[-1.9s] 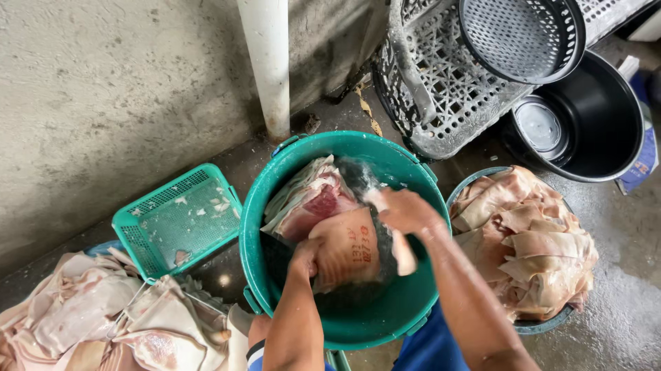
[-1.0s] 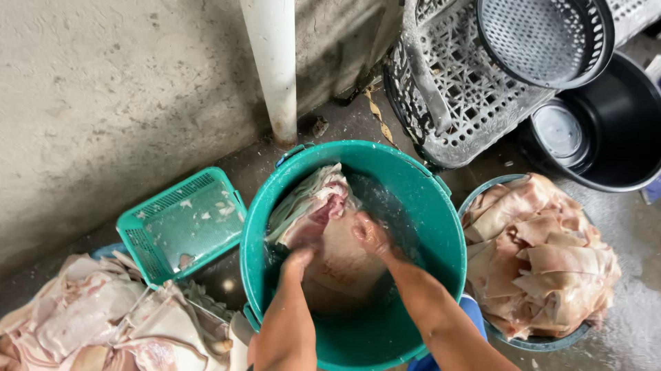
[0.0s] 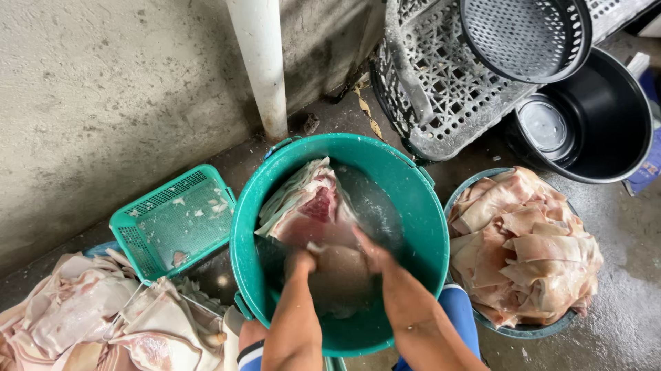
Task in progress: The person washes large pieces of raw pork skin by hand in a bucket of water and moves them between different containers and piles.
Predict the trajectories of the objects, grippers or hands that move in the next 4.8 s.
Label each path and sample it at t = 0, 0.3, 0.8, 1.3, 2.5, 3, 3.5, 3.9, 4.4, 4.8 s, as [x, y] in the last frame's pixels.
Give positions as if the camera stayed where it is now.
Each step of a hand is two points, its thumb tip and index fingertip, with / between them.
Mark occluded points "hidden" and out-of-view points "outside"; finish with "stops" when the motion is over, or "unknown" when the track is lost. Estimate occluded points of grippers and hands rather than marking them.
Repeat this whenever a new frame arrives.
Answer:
pork skin piece with red stamp 01418: [339, 274] [337, 231] [330, 253] [325, 252] [323, 251] [324, 252] [346, 247] [493, 208] [544, 218] [517, 215]
left hand: [319, 253]/[313, 252] [327, 238]/[321, 224] [313, 283]/[318, 267] [304, 283]/[306, 266] [303, 281]/[301, 266] [305, 282]/[302, 267] [361, 271]/[353, 260] [589, 203]/[579, 190] [598, 237]/[616, 210] [550, 249]/[558, 230]
right hand: [346, 257]/[346, 248] [360, 243]/[360, 225] [367, 279]/[360, 266] [355, 277]/[356, 264] [349, 274]/[355, 263] [349, 276]/[354, 265] [394, 279]/[400, 266] [577, 242]/[593, 232] [571, 247]/[603, 245] [552, 248]/[564, 244]

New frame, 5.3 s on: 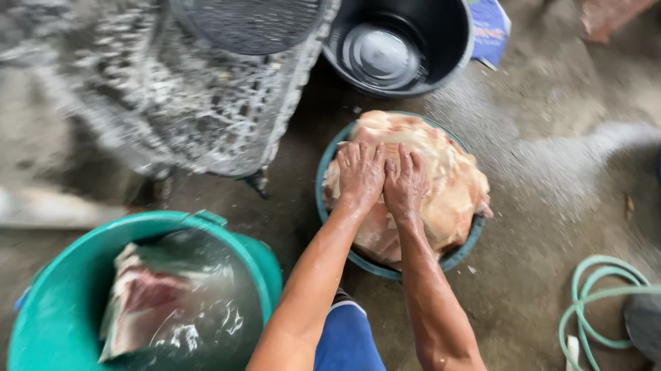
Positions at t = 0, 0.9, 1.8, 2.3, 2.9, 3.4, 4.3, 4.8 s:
pork skin piece with red stamp 01418: [384, 149] [375, 171] stops
pork skin piece with dark red meat: hidden [123, 345] [127, 335] [127, 334] [109, 354] [206, 369] [192, 332] [197, 331]
left hand: [377, 166]/[376, 145] [156, 339]/[108, 347] [155, 329]/[144, 333] [152, 326]/[145, 323] [139, 324]/[141, 313] [159, 311]/[136, 312] [229, 304]/[213, 304] [205, 308]/[191, 330]
right hand: [387, 164]/[402, 147] [169, 309]/[167, 272] [185, 295]/[182, 290] [184, 285]/[182, 284] [163, 303]/[173, 301] [214, 339]/[220, 328] [221, 282]/[224, 261] [233, 254]/[245, 239]

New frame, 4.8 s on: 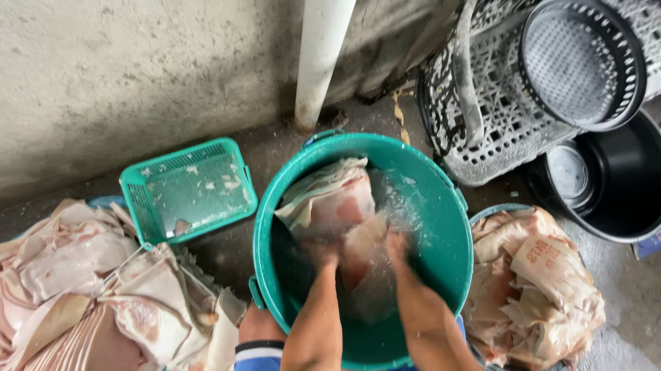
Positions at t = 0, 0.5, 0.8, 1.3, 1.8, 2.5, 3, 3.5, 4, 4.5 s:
pork skin piece with dark red meat: [364, 253] [349, 273] [349, 273] [349, 273] hidden hidden hidden hidden hidden hidden
pork skin piece with red stamp 02739: [339, 207] [340, 212] [337, 211] [330, 213] [380, 270] [344, 250] [366, 257] [345, 265] [342, 264] [353, 232]
left hand: [336, 233]/[305, 236] [322, 215]/[301, 221] [315, 214]/[299, 212] [334, 221]/[329, 220] [356, 267]/[350, 265] [342, 269]/[342, 265] [349, 259]/[349, 255] [336, 238]/[332, 231] [325, 245]/[323, 239] [326, 243]/[324, 241]
right hand: [393, 218]/[403, 215] [361, 209]/[359, 202] [359, 208]/[352, 199] [335, 227]/[335, 226] [420, 224]/[404, 226] [361, 211]/[375, 195] [369, 228]/[375, 222] [354, 303]/[355, 302] [355, 298]/[358, 288] [371, 210]/[383, 194]

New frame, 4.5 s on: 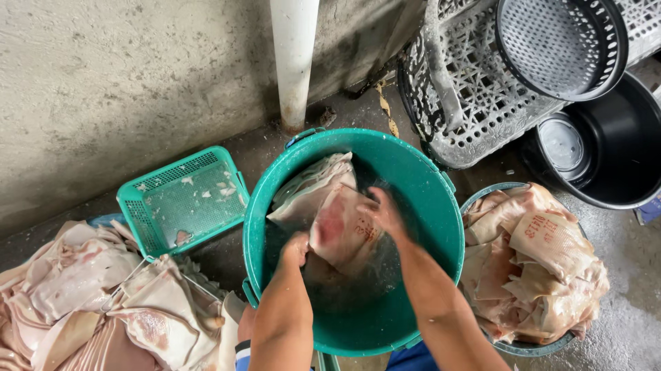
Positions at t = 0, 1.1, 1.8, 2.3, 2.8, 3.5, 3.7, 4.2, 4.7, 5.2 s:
pork skin piece with dark red meat: hidden [360, 218] [355, 235] [358, 237] [357, 236] [356, 236] [357, 237] [355, 237] [373, 235] [660, 238]
pork skin piece with red stamp 02739: [344, 229] [354, 226] [349, 238] [352, 240] [350, 239] [348, 239] [349, 239] [348, 240] [357, 240] [535, 233]
left hand: [319, 243]/[317, 240] [329, 250]/[315, 216] [324, 258]/[308, 240] [325, 259]/[311, 242] [325, 258]/[309, 243] [326, 259]/[309, 242] [326, 259]/[309, 242] [324, 258]/[308, 241] [342, 255]/[328, 243] [565, 241]/[552, 217]
right hand: [359, 205]/[370, 187] [389, 237]/[404, 217] [381, 249]/[393, 236] [382, 248]/[394, 235] [382, 249]/[393, 235] [382, 249]/[392, 236] [382, 250]/[392, 236] [382, 249]/[391, 235] [397, 251]/[409, 240] [627, 292]/[658, 293]

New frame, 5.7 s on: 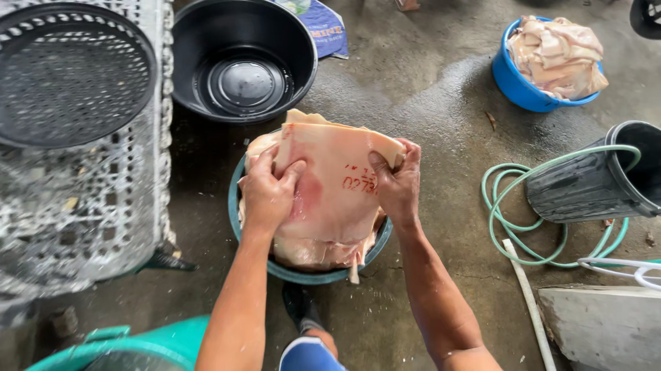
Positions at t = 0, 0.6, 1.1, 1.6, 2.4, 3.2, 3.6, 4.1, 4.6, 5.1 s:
pork skin piece with red stamp 02739: [333, 183] [348, 184] [339, 184] [325, 205] stops
left hand: [301, 165]/[282, 144] [349, 197]/[339, 174] [336, 190]/[336, 171] [144, 327]/[109, 309] outside outside outside outside outside outside
right hand: [374, 157]/[391, 145] [353, 190]/[366, 174] [336, 190]/[354, 163] [146, 324]/[135, 276] outside outside outside outside outside [179, 361]/[178, 357]

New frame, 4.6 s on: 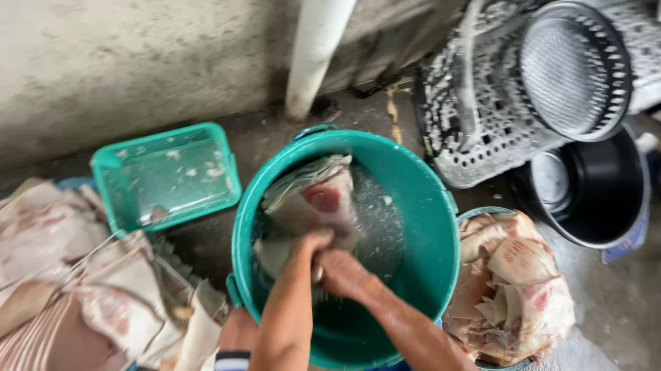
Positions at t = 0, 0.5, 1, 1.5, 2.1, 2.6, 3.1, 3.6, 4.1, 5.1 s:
pork skin piece with small red spot: [294, 258] [366, 240] [350, 253] [322, 241] [333, 249] [343, 267] [340, 261] [340, 261] [340, 261] [339, 302]
pork skin piece with large red patch: [320, 203] [320, 203] [320, 203] [320, 203] [320, 203] [320, 203] [338, 199] [343, 199] [347, 196] [385, 314]
left hand: [334, 222]/[331, 225] [344, 237]/[346, 246] [329, 235]/[323, 237] [338, 187]/[343, 187] [328, 211]/[328, 213] [307, 217]/[292, 216] [303, 202]/[291, 202] [306, 197]/[295, 196] [307, 191]/[305, 195] [332, 243]/[343, 253]
right hand: [321, 274]/[317, 269] [386, 224]/[384, 220] [369, 202]/[374, 195] [358, 226]/[363, 213] [343, 223]/[347, 205] [330, 213]/[345, 189] [352, 197]/[365, 185] [354, 200]/[358, 188] [353, 204]/[344, 197] [366, 319]/[358, 316]

